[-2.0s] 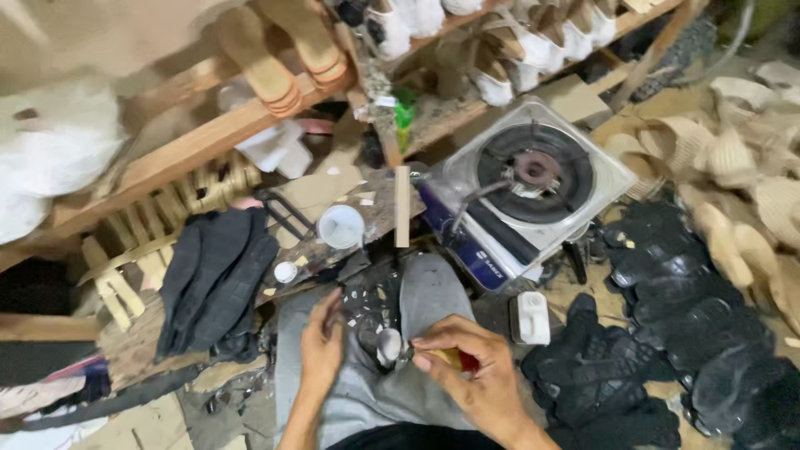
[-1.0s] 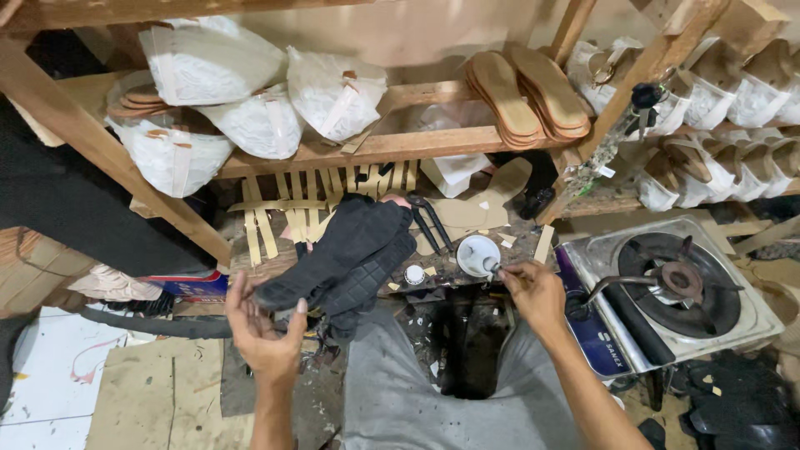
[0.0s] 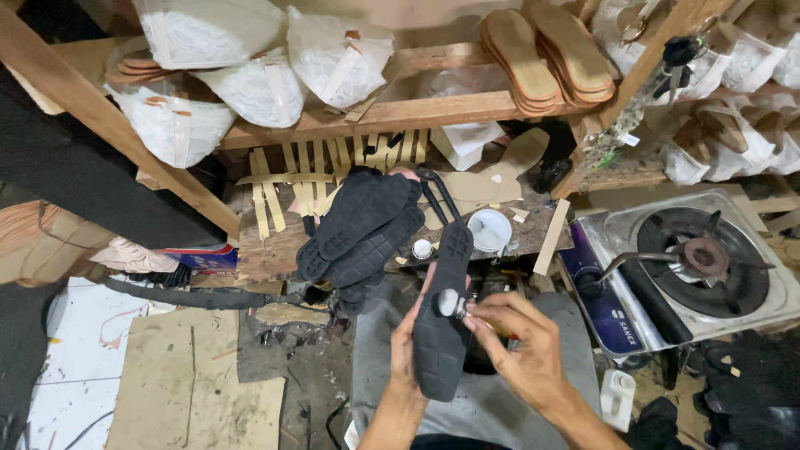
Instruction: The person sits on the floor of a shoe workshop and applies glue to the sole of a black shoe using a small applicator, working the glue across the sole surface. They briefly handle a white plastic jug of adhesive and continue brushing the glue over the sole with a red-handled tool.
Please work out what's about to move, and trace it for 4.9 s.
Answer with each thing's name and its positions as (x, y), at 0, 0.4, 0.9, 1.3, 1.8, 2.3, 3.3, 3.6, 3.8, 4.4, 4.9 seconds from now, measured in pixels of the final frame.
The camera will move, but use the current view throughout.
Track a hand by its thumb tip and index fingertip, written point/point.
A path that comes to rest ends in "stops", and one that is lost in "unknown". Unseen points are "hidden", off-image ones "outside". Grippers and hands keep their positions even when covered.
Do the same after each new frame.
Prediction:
glue applicator with white pad: (470, 310) (451, 336) (451, 333) (436, 357) (454, 364) (472, 329) (500, 235) (513, 250) (477, 317) (447, 355) (483, 287)
black rubber shoe sole: (444, 315) (451, 308) (446, 301) (433, 282) (425, 286) (428, 296) (402, 320) (409, 328) (429, 340) (430, 360) (437, 367)
left hand: (422, 302)/(440, 266) (430, 299)/(443, 260) (421, 287)/(438, 250) (406, 274)/(420, 237) (392, 273)/(417, 237) (393, 288)/(435, 270) (383, 283)/(416, 271) (391, 301)/(423, 265) (402, 297)/(435, 260) (368, 303)/(444, 274) (372, 309)/(446, 282)
right hand: (472, 320)/(472, 306) (453, 344)/(456, 330) (453, 352)/(455, 340) (438, 378)/(444, 363) (458, 374)/(458, 361) (470, 343)/(478, 333) (494, 233)/(498, 227) (509, 255)/(512, 247) (476, 326)/(475, 309) (452, 362)/(453, 346) (478, 306)/(482, 293)

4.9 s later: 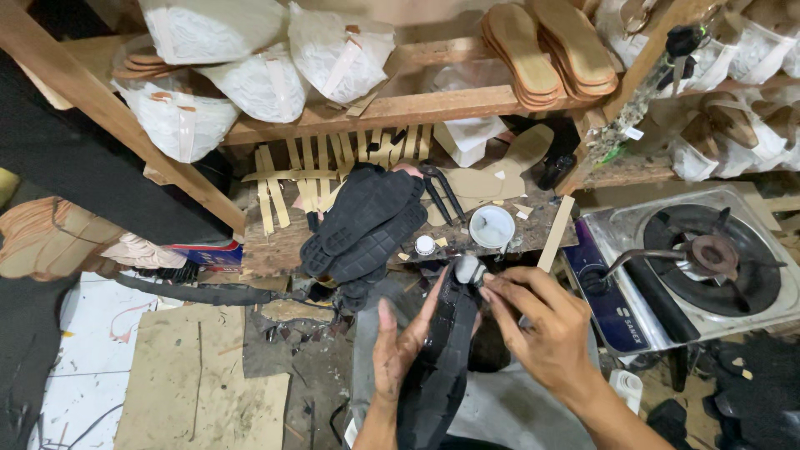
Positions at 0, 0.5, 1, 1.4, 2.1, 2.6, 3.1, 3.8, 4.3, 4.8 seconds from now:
glue applicator with white pad: (489, 280) (478, 281) (482, 312) (464, 367) (493, 327) (484, 348) (452, 381) (462, 338) (475, 294) (536, 337)
black rubber shoe sole: (442, 360) (440, 355) (425, 348) (422, 356) (428, 357) (432, 343) (427, 323) (437, 344) (443, 342) (428, 319)
left hand: (378, 302)/(452, 276) (375, 303)/(449, 280) (356, 300)/(433, 274) (363, 304)/(432, 285) (403, 328)/(441, 288) (406, 317)/(444, 273) (396, 294)/(437, 268) (417, 317)/(449, 275) (421, 320)/(451, 273) (408, 303)/(430, 254)
right hand: (484, 299)/(487, 286) (479, 296)/(484, 281) (485, 324)/(489, 310) (469, 378)/(471, 372) (491, 337)/(490, 319) (487, 358)/(486, 344) (463, 396)/(462, 387) (467, 346)/(470, 337) (476, 306)/(480, 301) (506, 340)/(498, 329)

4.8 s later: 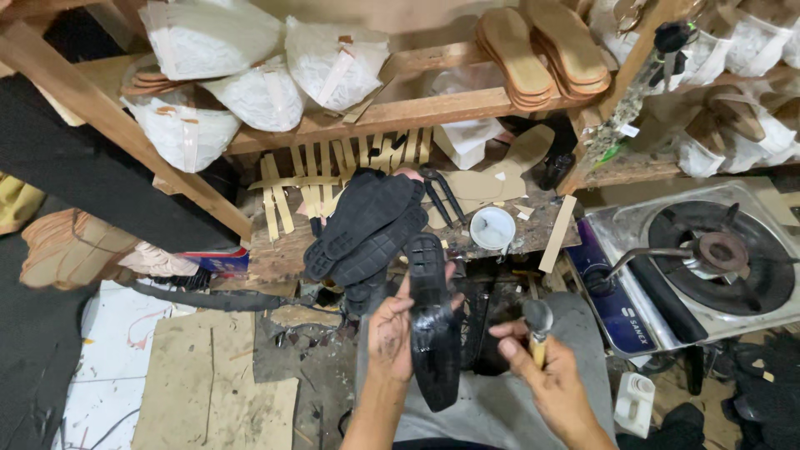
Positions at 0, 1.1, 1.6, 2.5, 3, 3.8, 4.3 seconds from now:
glue applicator with white pad: (538, 337) outside (775, 358) (509, 223) (469, 297) (463, 318) (449, 365)
black rubber shoe sole: (432, 321) outside hidden hidden hidden hidden hidden
black rubber shoe sole: (362, 224) (381, 218) (376, 254) (391, 362) (454, 309) (453, 303) (436, 287)
left hand: (406, 304)/(428, 256) (375, 250)/(368, 218) (370, 265)/(313, 233) (368, 353)/(385, 315) (433, 293)/(444, 259) (428, 282)/(445, 247) (414, 276)/(425, 240)
right hand: (507, 341)/(500, 331) outside (769, 357)/(764, 352) (500, 221)/(505, 214) (469, 313)/(470, 296) (461, 343)/(461, 325) (452, 379)/(452, 362)

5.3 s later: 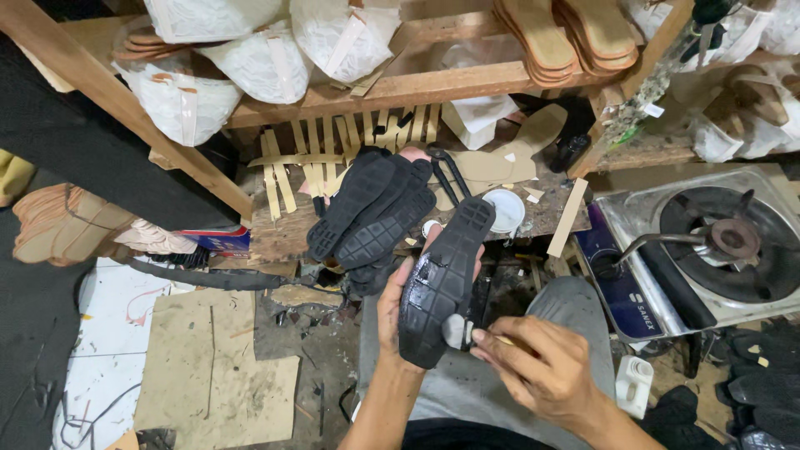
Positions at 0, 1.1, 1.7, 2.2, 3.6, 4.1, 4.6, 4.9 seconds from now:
glue applicator with white pad: (482, 337) (491, 277) (455, 327) (492, 274) (490, 307) (495, 289) (471, 297) (479, 278)
black rubber shoe sole: (444, 283) (435, 311) (447, 327) (454, 337) (435, 329) (440, 336) stops
left hand: (408, 261)/(441, 226) (410, 281)/(436, 232) (390, 276)/(453, 246) (389, 284)/(465, 258) (367, 294)/(446, 268) (378, 294)/(450, 272) (377, 345)/(393, 263) (383, 298)/(444, 271)
right hand: (479, 340)/(484, 323) (487, 281)/(489, 264) (460, 334)/(461, 316) (487, 298)/(494, 282) (490, 321)/(494, 301) (488, 316)/(493, 297) (475, 304)/(478, 286) (475, 298)/(479, 280)

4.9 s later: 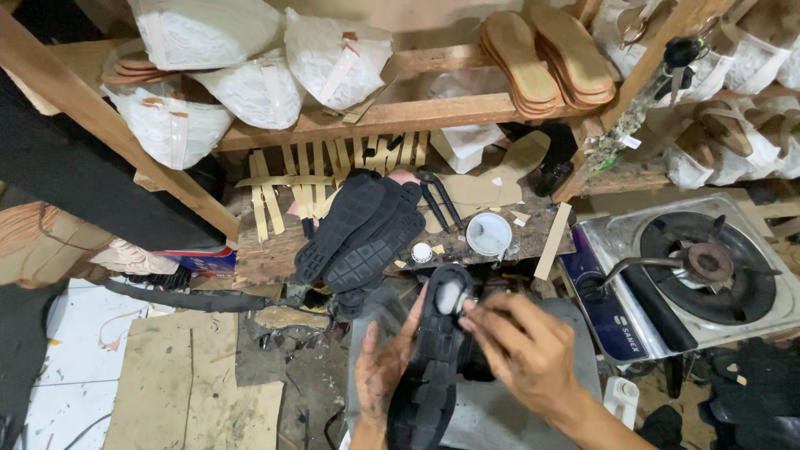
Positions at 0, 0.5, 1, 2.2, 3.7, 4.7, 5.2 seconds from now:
glue applicator with white pad: (469, 305) (494, 288) (508, 240) (458, 372) (453, 377) (473, 306) (458, 336)
black rubber shoe sole: (431, 360) (414, 357) (397, 344) (413, 315) (412, 295) (431, 316) (429, 329)
left hand: (372, 325)/(434, 295) (359, 318)/(418, 285) (350, 329)/(405, 304) (378, 313)/(413, 293) (382, 291)/(413, 261) (394, 316)/(427, 276) (398, 339)/(432, 288)
right hand: (465, 325)/(470, 307) (494, 291)/(495, 275) (495, 234)/(498, 227) (459, 380)/(457, 364) (451, 376)/(453, 363) (466, 329)/(472, 314) (456, 344)/(463, 331)

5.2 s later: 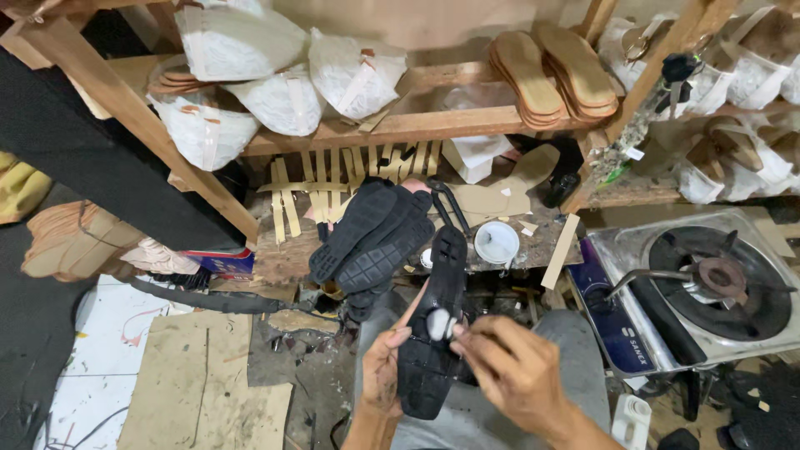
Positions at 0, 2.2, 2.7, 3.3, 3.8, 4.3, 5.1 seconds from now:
glue applicator with white pad: (461, 331) (757, 406) (515, 248) (512, 236) (476, 301) (448, 354) (468, 343)
black rubber shoe sole: (354, 229) hidden (390, 371) (407, 347) (460, 305) (452, 294) (424, 288)
right hand: (458, 339)/(466, 326) (767, 401)/(736, 384) (511, 249)/(511, 235) (501, 240)/(508, 232) (470, 322)/(472, 310) (448, 360)/(452, 345) (459, 365)/(465, 353)

